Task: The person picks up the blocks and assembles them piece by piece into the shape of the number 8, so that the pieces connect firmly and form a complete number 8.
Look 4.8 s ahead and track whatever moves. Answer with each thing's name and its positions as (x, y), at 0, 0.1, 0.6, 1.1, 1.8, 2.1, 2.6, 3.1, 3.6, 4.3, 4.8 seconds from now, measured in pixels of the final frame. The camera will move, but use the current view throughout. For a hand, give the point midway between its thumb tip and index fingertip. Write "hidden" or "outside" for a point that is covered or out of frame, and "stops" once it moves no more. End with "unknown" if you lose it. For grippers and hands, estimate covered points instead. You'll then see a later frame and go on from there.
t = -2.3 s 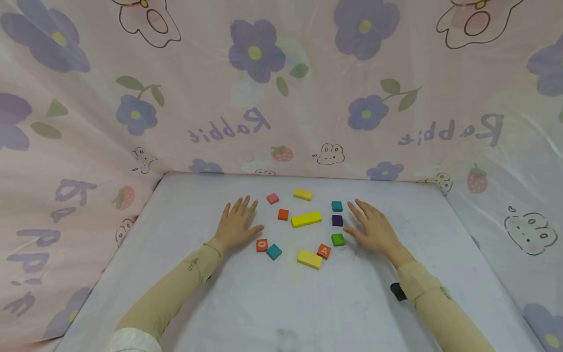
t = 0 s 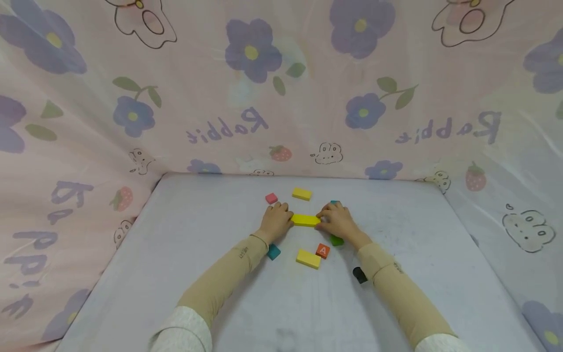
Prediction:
green square block: (337, 242) (337, 242) (337, 242) (336, 239) (330, 234) (326, 232) stops
right hand: (319, 223) (319, 223) (334, 226) (342, 239) (335, 235) (332, 232) (331, 232) (330, 228) (340, 219) (339, 217) (332, 215)

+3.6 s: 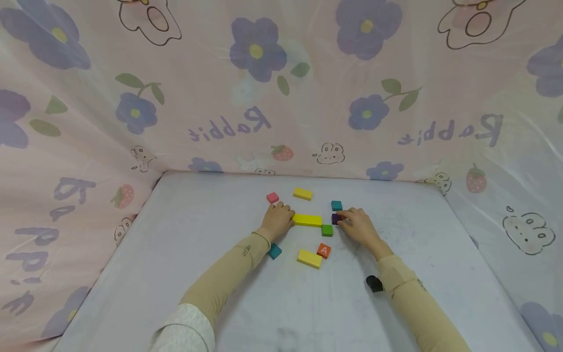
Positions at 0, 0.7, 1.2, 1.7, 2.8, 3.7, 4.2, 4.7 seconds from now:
purple square block: (336, 219) (334, 217) (327, 215) stops
left hand: (297, 220) (297, 220) (297, 220) (297, 220) (296, 220) (284, 213) stops
right hand: (341, 219) (340, 218) (333, 215) stops

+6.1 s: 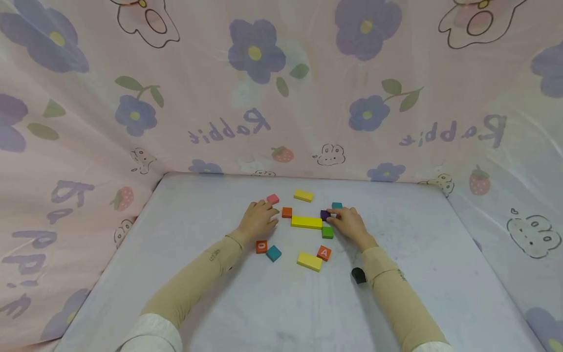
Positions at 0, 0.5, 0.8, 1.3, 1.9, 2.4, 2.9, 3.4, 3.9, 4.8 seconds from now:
orange block with letter D: (261, 246) (261, 246) (262, 247) (262, 244) (277, 234) (286, 231) stops
left hand: (279, 219) (264, 242) (261, 249) (262, 246) (277, 237) (286, 232) stops
right hand: (330, 216) (331, 216) (331, 216) (331, 216) (331, 216) (330, 216) (330, 216) (330, 216) (331, 219) (331, 228)

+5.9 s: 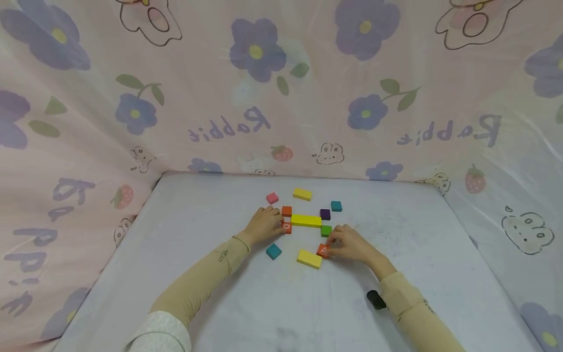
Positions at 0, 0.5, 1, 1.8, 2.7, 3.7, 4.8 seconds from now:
teal square block: (274, 251) (274, 251) (274, 251) (274, 251) (274, 250) (282, 245) (290, 239)
left hand: (286, 229) (287, 229) (287, 229) (286, 229) (275, 252) (282, 249) (290, 242)

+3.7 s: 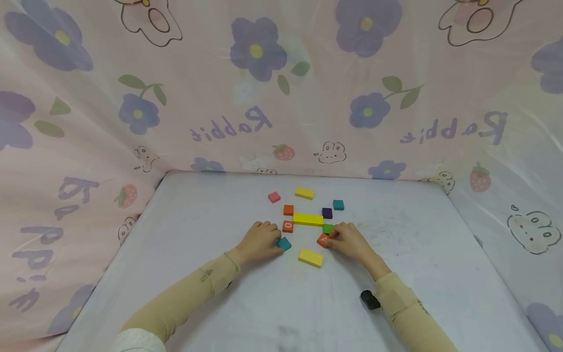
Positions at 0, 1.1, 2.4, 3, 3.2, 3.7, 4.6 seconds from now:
right hand: (331, 243) (331, 243) (314, 257) (312, 250) (312, 249) (315, 237) (347, 201)

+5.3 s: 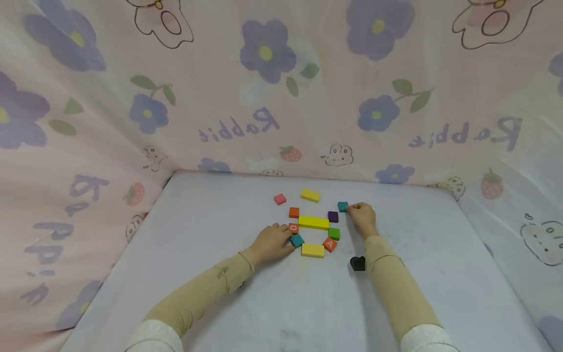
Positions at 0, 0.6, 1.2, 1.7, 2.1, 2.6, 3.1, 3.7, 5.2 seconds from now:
teal square block: (343, 206) (329, 205) stops
pink square block: (280, 198) (280, 198) (280, 198) (280, 198) (280, 198) (282, 197) (290, 199) (297, 201) (299, 202)
left hand: (295, 244) (296, 245) (286, 235) (278, 213) (280, 208) (284, 205) (290, 201) (297, 201) (299, 206)
right hand: (352, 209) (340, 207) (340, 207) (341, 207) (341, 208) (340, 208) (341, 209) (340, 209) (326, 199)

